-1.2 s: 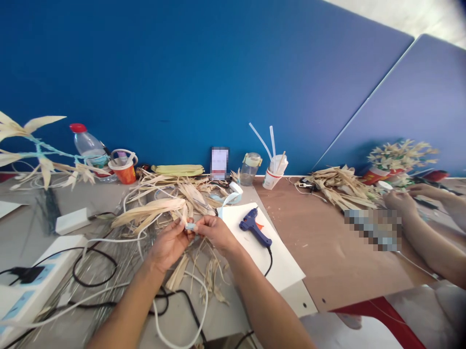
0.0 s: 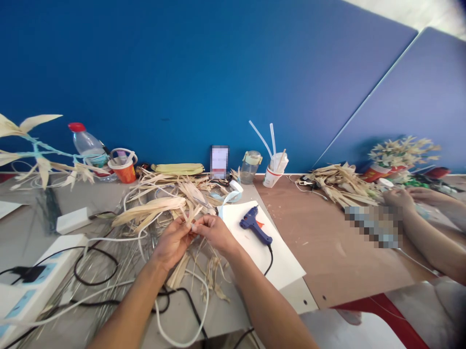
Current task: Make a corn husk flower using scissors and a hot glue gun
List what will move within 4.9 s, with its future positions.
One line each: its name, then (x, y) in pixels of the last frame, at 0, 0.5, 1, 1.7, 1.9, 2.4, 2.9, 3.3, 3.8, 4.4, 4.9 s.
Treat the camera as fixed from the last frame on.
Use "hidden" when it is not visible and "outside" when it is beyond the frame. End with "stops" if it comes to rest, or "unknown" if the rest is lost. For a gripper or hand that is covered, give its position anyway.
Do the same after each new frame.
light blue tape strip: hidden hidden (197, 228) (203, 220) (201, 222) (200, 225) (200, 223) (201, 221) (194, 227) (195, 230) (199, 228)

